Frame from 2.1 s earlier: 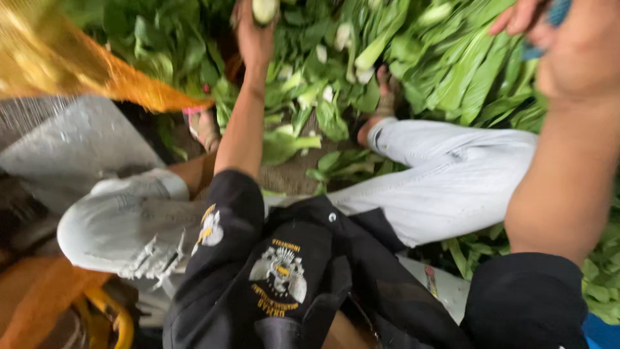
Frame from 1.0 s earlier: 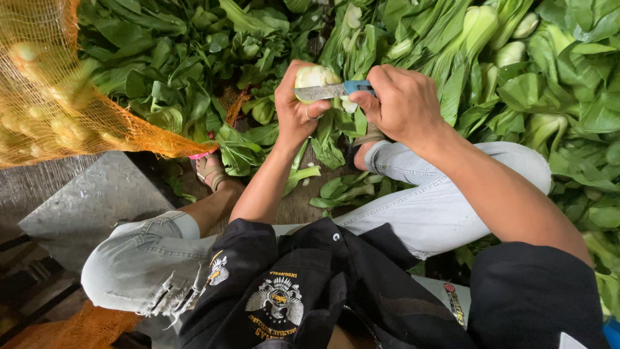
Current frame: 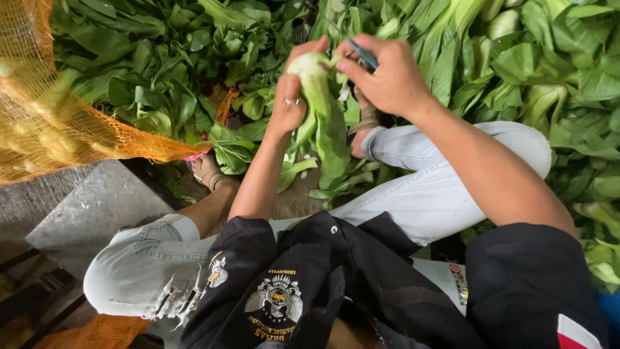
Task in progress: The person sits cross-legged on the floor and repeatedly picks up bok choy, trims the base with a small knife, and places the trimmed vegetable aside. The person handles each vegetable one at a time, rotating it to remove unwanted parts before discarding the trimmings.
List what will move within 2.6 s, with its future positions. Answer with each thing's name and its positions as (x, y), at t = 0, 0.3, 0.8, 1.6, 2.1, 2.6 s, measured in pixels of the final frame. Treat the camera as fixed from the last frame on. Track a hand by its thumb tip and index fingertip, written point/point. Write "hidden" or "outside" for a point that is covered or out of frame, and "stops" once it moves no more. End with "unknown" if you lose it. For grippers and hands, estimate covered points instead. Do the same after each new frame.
small knife with blue handle: (358, 51) (350, 48) (352, 53) (332, 61) (331, 72) (367, 28)
bok choy: (315, 85) (323, 67) (323, 65) (301, 69) stops
left hand: (291, 75)/(320, 43) (325, 75)/(315, 45) (323, 79)/(313, 41) (314, 81)/(306, 48) (324, 92)/(312, 59) (327, 90)/(305, 45)
right hand: (340, 66)/(341, 59) (343, 60)/(347, 50) (326, 80)/(335, 57) (338, 66)/(361, 64) (342, 71)/(373, 67) (369, 33)/(374, 45)

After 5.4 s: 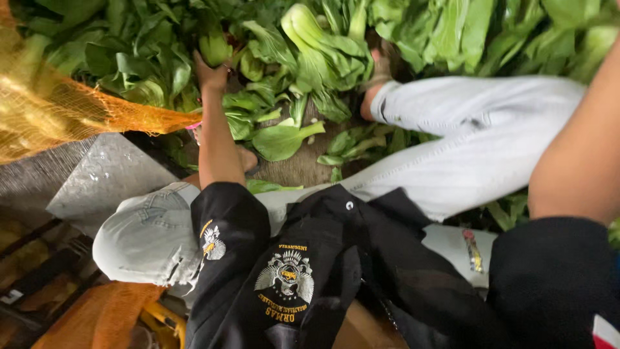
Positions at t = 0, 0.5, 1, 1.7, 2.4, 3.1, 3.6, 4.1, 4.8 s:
bok choy: (214, 47) outside outside (250, 3) outside (257, 23) (249, 29) (250, 28) outside
left hand: (237, 45)/(192, 25) (235, 8)/outside outside (280, 44)/outside (280, 44)/outside (281, 50)/outside (245, 70)/outside (261, 50)/outside (296, 3)/outside

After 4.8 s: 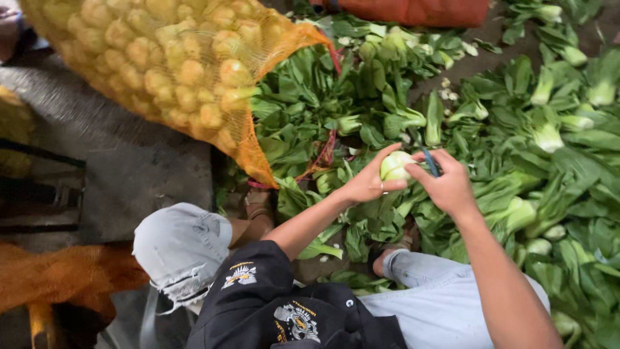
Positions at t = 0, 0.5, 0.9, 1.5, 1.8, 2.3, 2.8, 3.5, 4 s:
small knife with blue handle: (429, 160) (414, 162) (429, 168) (432, 163) (415, 159) (420, 163) (424, 158) (400, 178) (396, 183)
bok choy: (396, 169) (389, 174) (385, 163) (381, 163) (374, 156) (370, 153) (378, 156) (373, 159) (378, 170)
left hand: (404, 184)/(401, 144) (398, 195)/(392, 161) (385, 178)/(386, 147) (396, 182)/(384, 150) (389, 172)/(366, 142) (387, 170)/(368, 140) (387, 176)/(380, 142) (389, 177)/(373, 143) (391, 191)/(382, 157)
right hand: (408, 168)/(415, 158) (400, 176)/(413, 167) (406, 178)/(406, 167) (413, 172)/(416, 162) (420, 172)/(430, 173) (428, 165)/(426, 179) (431, 165)/(428, 185) (402, 183)/(423, 196) (396, 188)/(421, 198)

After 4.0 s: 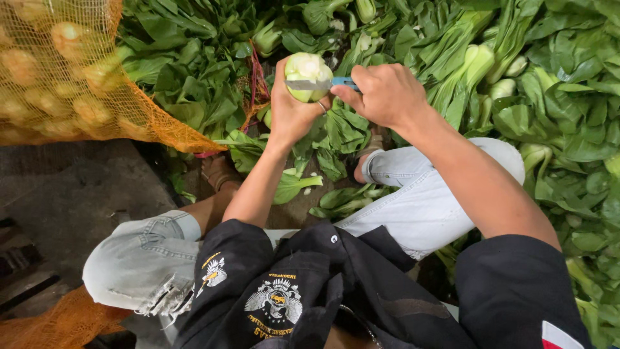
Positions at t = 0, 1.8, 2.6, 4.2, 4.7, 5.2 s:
small knife with blue handle: (332, 83) (409, 9) outside (587, 20) (493, 84) outside
bok choy: (307, 78) (313, 53) (383, 15) hidden hidden hidden
bok choy: (339, 126) (339, 126) (339, 126) (339, 126) (339, 126) (331, 94)
left hand: (331, 95)/(305, 59) (326, 63)/(308, 38) (306, 31)/(307, 31) (309, 126)/(300, 114) (323, 112)/(319, 104) (345, 85)/(324, 85)
right hand: (333, 91)/(365, 88) (413, 3)/(400, 30) (386, 21)/(385, 9) outside (511, 48)/(513, 58) (455, 15)/outside

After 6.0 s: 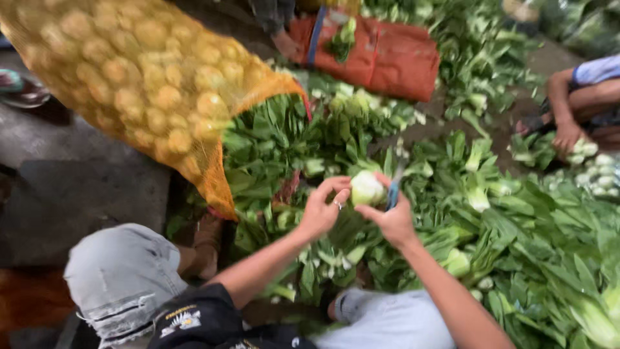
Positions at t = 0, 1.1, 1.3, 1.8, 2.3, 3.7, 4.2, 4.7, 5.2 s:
small knife with blue handle: (395, 186) (346, 200) (348, 193) (358, 197) (344, 210) (363, 190) (470, 329) outside (543, 309)
bok choy: (366, 190) (326, 195) (328, 197) (315, 182) (326, 201) (352, 196) hidden hidden hidden
left hand: (351, 193)/(349, 181) (327, 216)/(327, 180) (330, 218)/(329, 185) (325, 205)/(317, 166) (331, 224)/(330, 185) (340, 236)/(347, 195) (301, 232)/(305, 202) (282, 221)/(285, 204) (275, 200)/(279, 150)
right hand: (361, 207)/(376, 173) (341, 209)/(342, 186) (345, 207)/(343, 190) (360, 199)/(359, 189) (352, 208)/(354, 204) (341, 211)/(364, 182) outside outside (543, 276)/(536, 276)

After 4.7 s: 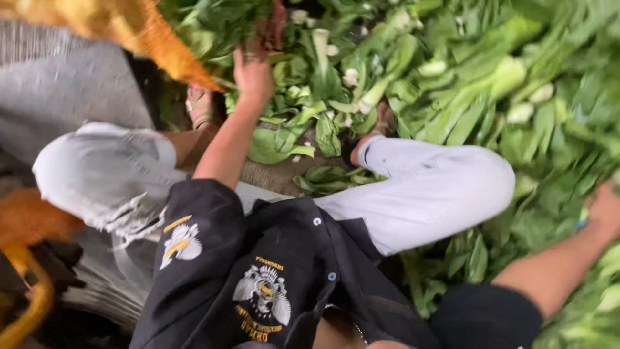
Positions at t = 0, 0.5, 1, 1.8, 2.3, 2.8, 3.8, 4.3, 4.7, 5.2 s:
small knife with blue handle: (584, 223) (616, 94) (485, 53) (456, 49) (432, 61) (469, 80) (470, 87) (484, 97) (473, 90) (464, 48)
leafy bok choy: hidden hidden hidden hidden hidden hidden (268, 39) (295, 75) (311, 81) (309, 75)
leafy bok choy: hidden hidden hidden hidden hidden hidden (237, 65) (242, 86) (226, 124) (226, 124)
left hand: (273, 62)/(271, 38) (254, 35)/outside outside (255, 12)/outside (257, 12)/outside (262, 44)/(277, 22) (235, 59)/(246, 24) (319, 146)/(335, 135) (298, 89)/(282, 69) (314, 73)/(287, 52)
right hand: (586, 183)/(606, 180) outside (464, 66)/(467, 68) (436, 61)/(437, 61) (421, 77)/(437, 76) (450, 95)/(466, 93) (449, 102)/(468, 98) (461, 107)/(478, 109) (455, 107)/(477, 105) (449, 70)/(477, 56)

